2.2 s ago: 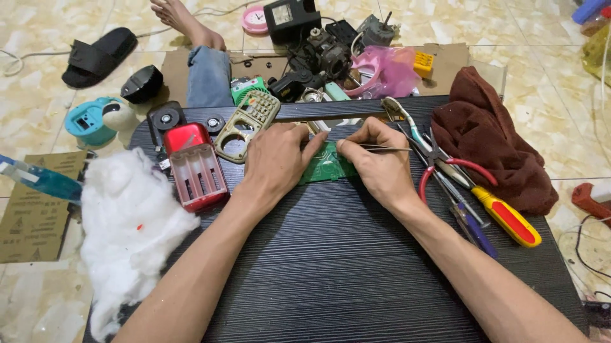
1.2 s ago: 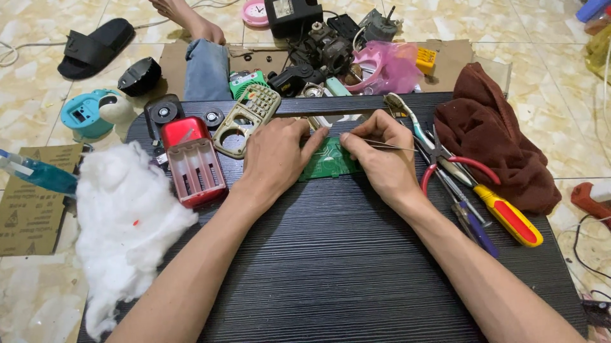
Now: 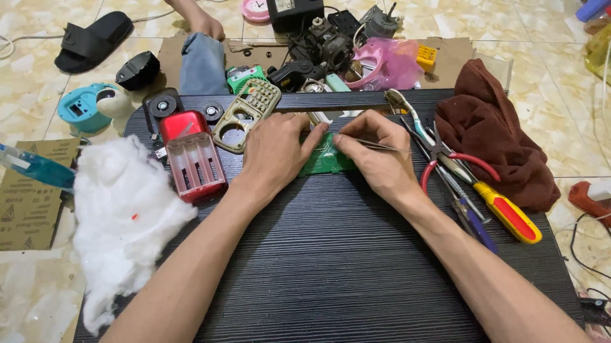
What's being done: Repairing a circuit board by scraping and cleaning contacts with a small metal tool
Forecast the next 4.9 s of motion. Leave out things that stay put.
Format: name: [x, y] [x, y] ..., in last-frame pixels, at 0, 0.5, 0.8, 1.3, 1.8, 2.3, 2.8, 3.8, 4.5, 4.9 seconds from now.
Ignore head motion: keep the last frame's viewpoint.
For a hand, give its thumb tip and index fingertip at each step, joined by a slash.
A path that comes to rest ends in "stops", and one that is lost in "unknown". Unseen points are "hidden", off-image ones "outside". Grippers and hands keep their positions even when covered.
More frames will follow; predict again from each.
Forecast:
green circuit board: [319, 157] [319, 157] [319, 157] [319, 157] [325, 150] [321, 154] [316, 143] stops
metal tweezers: [368, 143] [370, 144] [370, 143] [370, 144] [409, 145] [401, 144] [397, 140] [383, 139] [370, 155] [378, 144]
left hand: [323, 126]/[304, 137] [323, 126]/[304, 136] [322, 128]/[304, 137] [325, 128]/[303, 137] [326, 131]/[306, 150] [339, 134]/[326, 128] [324, 113]/[314, 108] [319, 113]/[323, 108] [320, 113]/[323, 104] [321, 114]/[326, 109]
right hand: [335, 141]/[339, 134] [336, 142]/[339, 135] [337, 141]/[341, 135] [340, 140]/[344, 137] [371, 118]/[379, 117] [358, 121]/[368, 119] [356, 118]/[363, 114] [340, 136]/[352, 133] [325, 157]/[336, 151] [338, 146]/[350, 142]

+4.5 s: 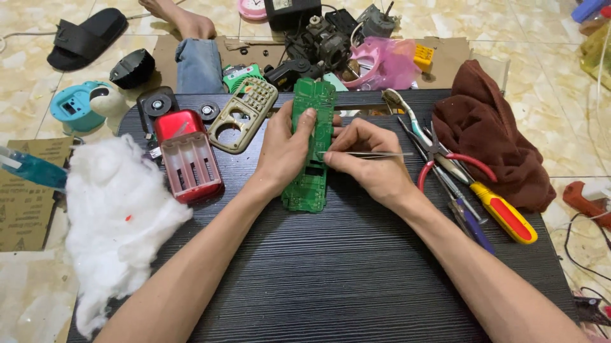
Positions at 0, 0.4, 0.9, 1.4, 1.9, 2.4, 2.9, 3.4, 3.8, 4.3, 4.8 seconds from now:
green circuit board: [312, 145] [315, 145] [311, 143] [309, 141] [304, 133] [305, 132] [299, 129] [300, 136] [300, 135] [303, 138] [302, 124]
metal tweezers: [367, 154] [374, 143] [373, 141] [365, 147] [349, 151] [350, 152] [354, 154] [346, 162] [342, 166] [349, 167] [366, 157]
left hand: [316, 112]/[319, 104] [317, 113]/[322, 108] [305, 108]/[316, 119] [298, 101]/[325, 106] [285, 89]/[321, 92] [282, 83]/[318, 95] [263, 85]/[311, 81] [266, 94]/[315, 87] [268, 97]/[316, 87] [273, 102]/[317, 93] [276, 79]/[318, 83]
right hand: [321, 156]/[332, 151] [334, 145]/[346, 141] [329, 139]/[340, 137] [322, 143]/[330, 136] [315, 149]/[315, 135] [315, 151]/[317, 142] [317, 153]/[322, 144] [304, 164]/[310, 154] [301, 166]/[307, 161] [309, 157]/[313, 153] [337, 162]/[328, 158]

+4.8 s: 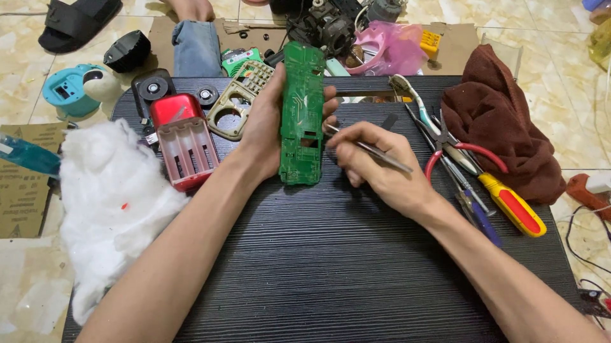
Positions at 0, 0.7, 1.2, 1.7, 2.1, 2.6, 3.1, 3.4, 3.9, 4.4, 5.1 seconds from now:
metal tweezers: [369, 149] [326, 148] [323, 153] [320, 147] [320, 155] [323, 149] [321, 154] [321, 153] [328, 139] [322, 151] [322, 153]
left hand: [276, 64]/[320, 70] [284, 61]/[325, 72] [283, 64]/[325, 75] [278, 63]/[317, 65] [270, 66]/[313, 83] [278, 62]/[321, 88] [269, 67]/[322, 89] [267, 70]/[320, 89] [263, 73]/[318, 88] [270, 69]/[317, 90] [259, 71]/[315, 90]
right hand: [339, 153]/[330, 148] [321, 150]/[318, 127] [315, 160]/[315, 159] [312, 155]/[317, 154] [310, 157]/[313, 156] [309, 156]/[316, 157] [307, 153]/[314, 156] [307, 152]/[315, 156] [316, 136]/[325, 143] [308, 153]/[317, 156] [308, 153]/[317, 161]

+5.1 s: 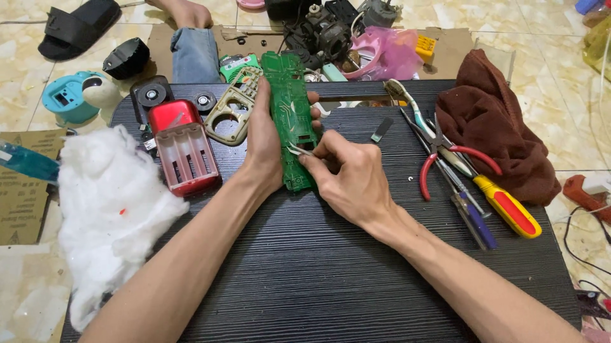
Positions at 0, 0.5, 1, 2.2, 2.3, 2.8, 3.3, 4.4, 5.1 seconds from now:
left hand: [258, 78]/[313, 95] [267, 75]/[317, 94] [270, 73]/[317, 91] [265, 82]/[318, 96] [265, 79]/[320, 95] [268, 78]/[322, 100] [263, 81]/[315, 95] [268, 81]/[321, 101] [263, 79]/[317, 99]
right hand: [306, 157]/[316, 166] [309, 157]/[320, 160] [307, 157]/[319, 160] [310, 150]/[325, 155] [311, 159]/[322, 161] [310, 159]/[320, 160] [308, 156]/[320, 163] [319, 159]/[326, 163] [309, 163]/[323, 166]

